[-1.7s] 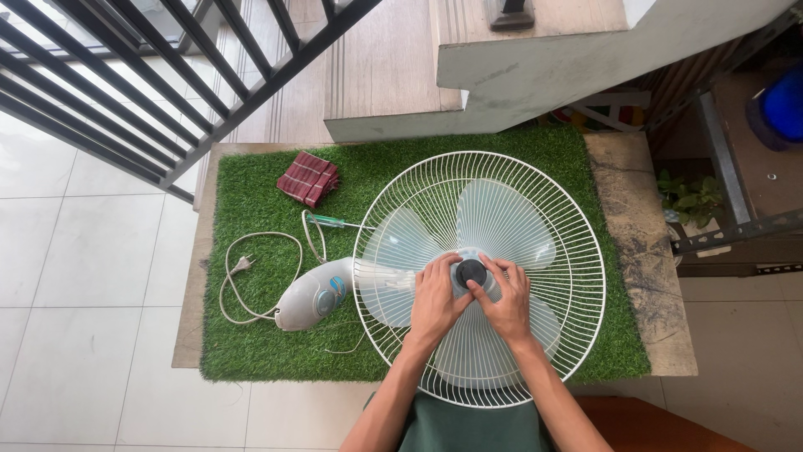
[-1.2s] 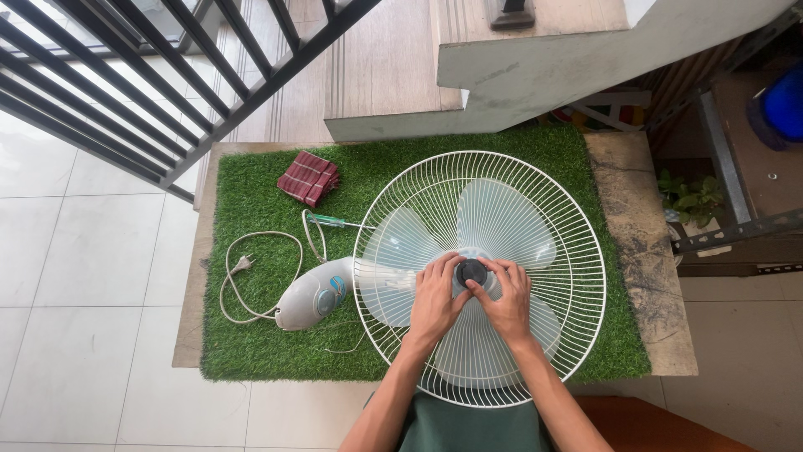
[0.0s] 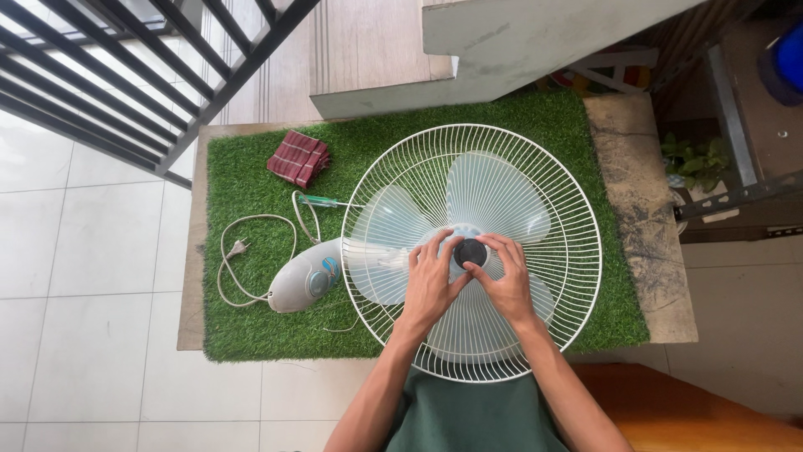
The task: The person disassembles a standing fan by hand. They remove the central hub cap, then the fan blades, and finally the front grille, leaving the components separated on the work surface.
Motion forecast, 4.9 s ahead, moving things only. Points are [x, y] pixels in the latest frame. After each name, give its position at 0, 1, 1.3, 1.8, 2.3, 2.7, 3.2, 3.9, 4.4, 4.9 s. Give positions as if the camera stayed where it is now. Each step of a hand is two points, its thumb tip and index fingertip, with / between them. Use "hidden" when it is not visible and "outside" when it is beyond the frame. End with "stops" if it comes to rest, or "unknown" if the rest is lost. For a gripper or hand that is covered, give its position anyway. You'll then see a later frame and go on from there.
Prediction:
black round hub cap: [470, 252] [595, 241] [617, 236] [614, 246] [588, 264] hidden hidden hidden [570, 255] [570, 255]
translucent blue fan blades: [467, 255] [467, 255] [467, 255] [467, 255] [467, 255] [467, 255] [467, 255] [467, 255] [452, 251] [450, 249]
left hand: [473, 274]/[458, 237] [588, 257]/[603, 217] [606, 250]/[625, 211] [600, 249]/[613, 224] [594, 267]/[583, 246] [577, 269]/[576, 251] [609, 252]/[599, 249] [529, 220]/[532, 201] [456, 270]/[433, 229] [453, 279]/[434, 230]
right hand: [463, 268]/[479, 239] [590, 248]/[617, 228] [609, 242]/[635, 226] [606, 250]/[623, 235] [582, 256]/[594, 245] [570, 254]/[587, 245] [582, 249]/[590, 249] [582, 230]/[581, 217] [459, 259]/[469, 220] [452, 273]/[463, 229]

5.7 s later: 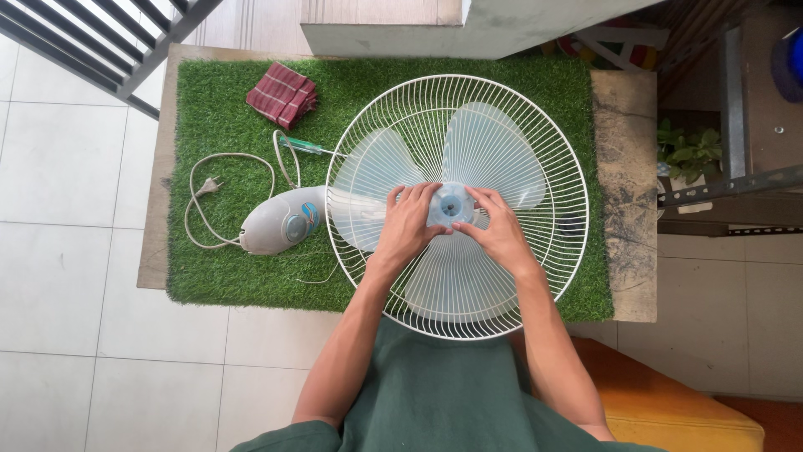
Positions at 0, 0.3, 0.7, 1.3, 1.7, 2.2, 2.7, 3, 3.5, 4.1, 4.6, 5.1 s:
translucent blue fan blades: [450, 206] [450, 205] [453, 201] [461, 185] [466, 177] [451, 167] [446, 168] [469, 158] [542, 129] [627, 93] [603, 106] [625, 117]
left hand: [449, 235]/[436, 183] [450, 236]/[437, 183] [452, 234]/[438, 178] [459, 218]/[447, 160] [463, 212]/[452, 152] [455, 204]/[435, 144] [447, 204]/[425, 147] [443, 195]/[429, 157] [435, 196]/[431, 163] [439, 205]/[438, 188] [438, 204]/[436, 193] [430, 200]/[427, 188]
right hand: [451, 232]/[465, 187] [451, 230]/[465, 186] [452, 228]/[468, 182] [464, 208]/[478, 163] [485, 189]/[493, 157] [535, 186]/[537, 164] [506, 206]/[498, 188] [525, 202]/[519, 183] [582, 190]/[577, 172] [637, 158]/[634, 146] [605, 151]/[600, 143] [622, 165]/[619, 156]

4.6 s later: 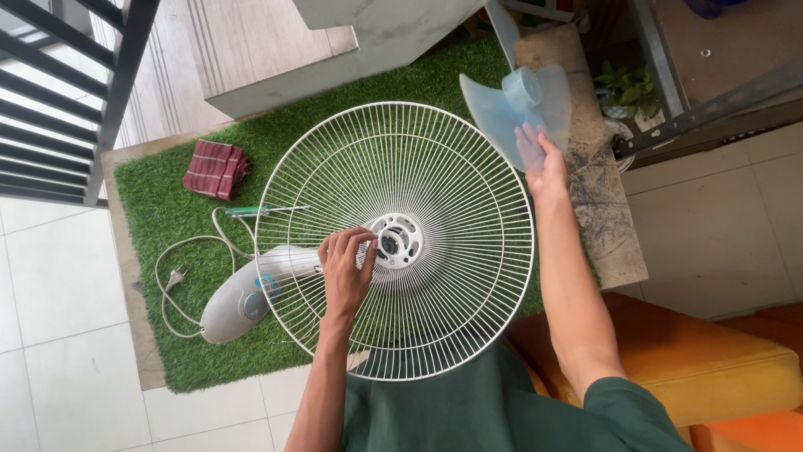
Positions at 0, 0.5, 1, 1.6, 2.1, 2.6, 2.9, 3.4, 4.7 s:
translucent blue fan blades: [523, 90] [545, 96] [533, 114] [498, 130] [481, 148] stops
left hand: [378, 247]/[373, 237] [370, 246]/[363, 235] [299, 241]/[275, 226] [296, 240]/[285, 232] [293, 240]/[285, 230] [294, 239]/[286, 230] [288, 242]/[284, 230] [266, 260]/[270, 229] [272, 328]/[256, 295]
right hand: [541, 133]/[537, 122] [563, 142]/[559, 130] [549, 147]/[548, 133] [488, 172]/[490, 160] [526, 186]/[513, 184] [522, 213]/[511, 194] [521, 211]/[509, 191] [515, 210]/[504, 191] [517, 222]/[518, 192]

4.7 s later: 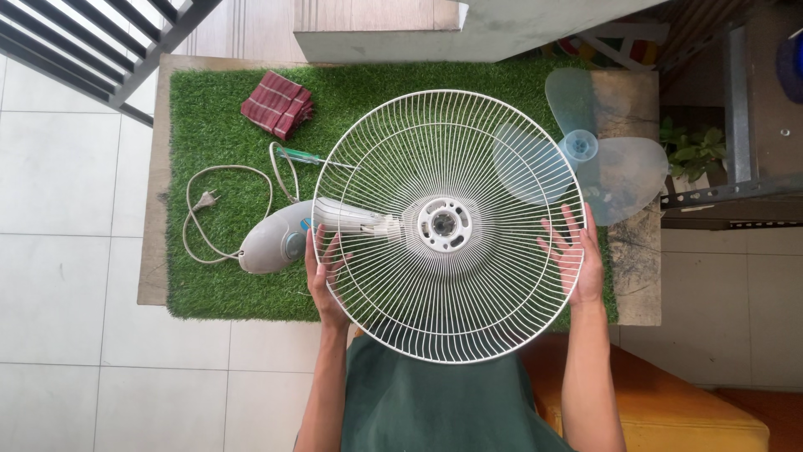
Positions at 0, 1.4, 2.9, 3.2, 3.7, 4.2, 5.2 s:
white wire fan grille: [444, 225] [452, 214] [466, 143] [467, 128] [480, 103] [469, 77] [467, 64]
left hand: [324, 265]/[309, 230] [299, 265]/[295, 217] [336, 156]/[298, 101] [355, 140]/[302, 85] [360, 121]/[308, 72] [358, 85]/[319, 62] [380, 44]/[338, 37]
right hand: [585, 227]/[588, 200] [615, 231]/[618, 193] [641, 125]/[627, 95] [640, 111]/[625, 87] [647, 96]/[622, 80] [577, 99]/[588, 78] [551, 86]/[568, 76]

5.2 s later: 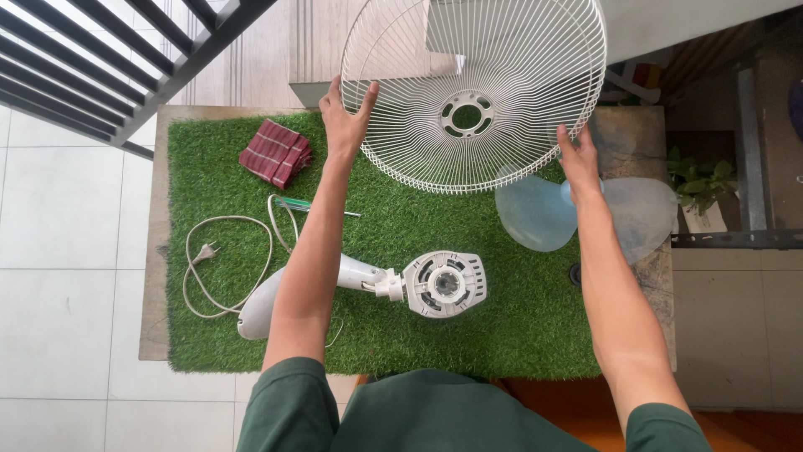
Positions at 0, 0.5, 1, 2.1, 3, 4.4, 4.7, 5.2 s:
white wire fan grille: [469, 105] [469, 106] [470, 114] [476, 137] stops
white fan body with motor: [351, 272] [351, 272] [351, 272] [347, 285] stops
left hand: [377, 88]/[333, 77] [379, 89]/[338, 79] [382, 103]/[342, 93] [451, 319]/[412, 259] [443, 340]/[415, 268] [442, 332]/[438, 290] [441, 334]/[439, 291] [446, 332]/[445, 287]
right hand: [559, 128]/[576, 113] [556, 132]/[584, 115] [556, 143]/[585, 126] [482, 266]/[484, 247] [474, 286]/[475, 271] [455, 324]/[458, 290] [451, 328]/[457, 292] [444, 330]/[460, 291]

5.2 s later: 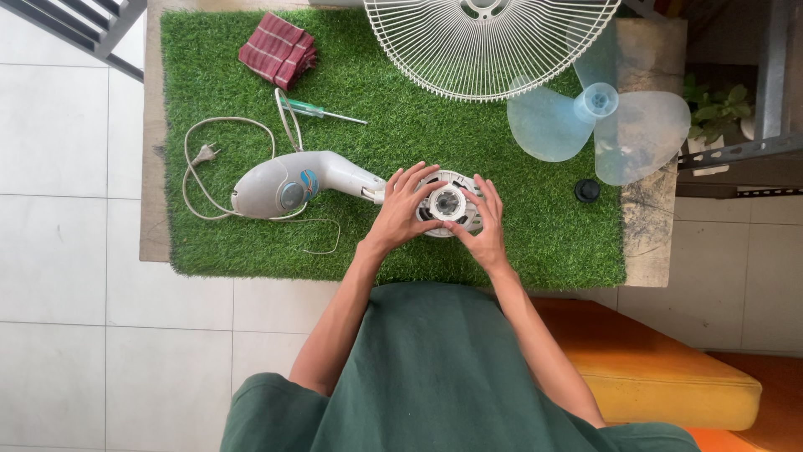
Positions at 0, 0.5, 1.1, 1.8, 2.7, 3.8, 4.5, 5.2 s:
left hand: [445, 228]/[445, 181] [446, 227]/[440, 182] [448, 230]/[432, 188] [454, 226]/[428, 185] [447, 227]/[435, 184] [451, 230]/[433, 182] [450, 225]/[435, 184] [441, 228]/[446, 184]
right hand: [443, 227]/[460, 191] [448, 223]/[457, 191] [449, 222]/[454, 190] [451, 207]/[449, 180] [456, 203]/[449, 184] [457, 229]/[450, 179] [452, 228]/[448, 182] [439, 229]/[460, 190]

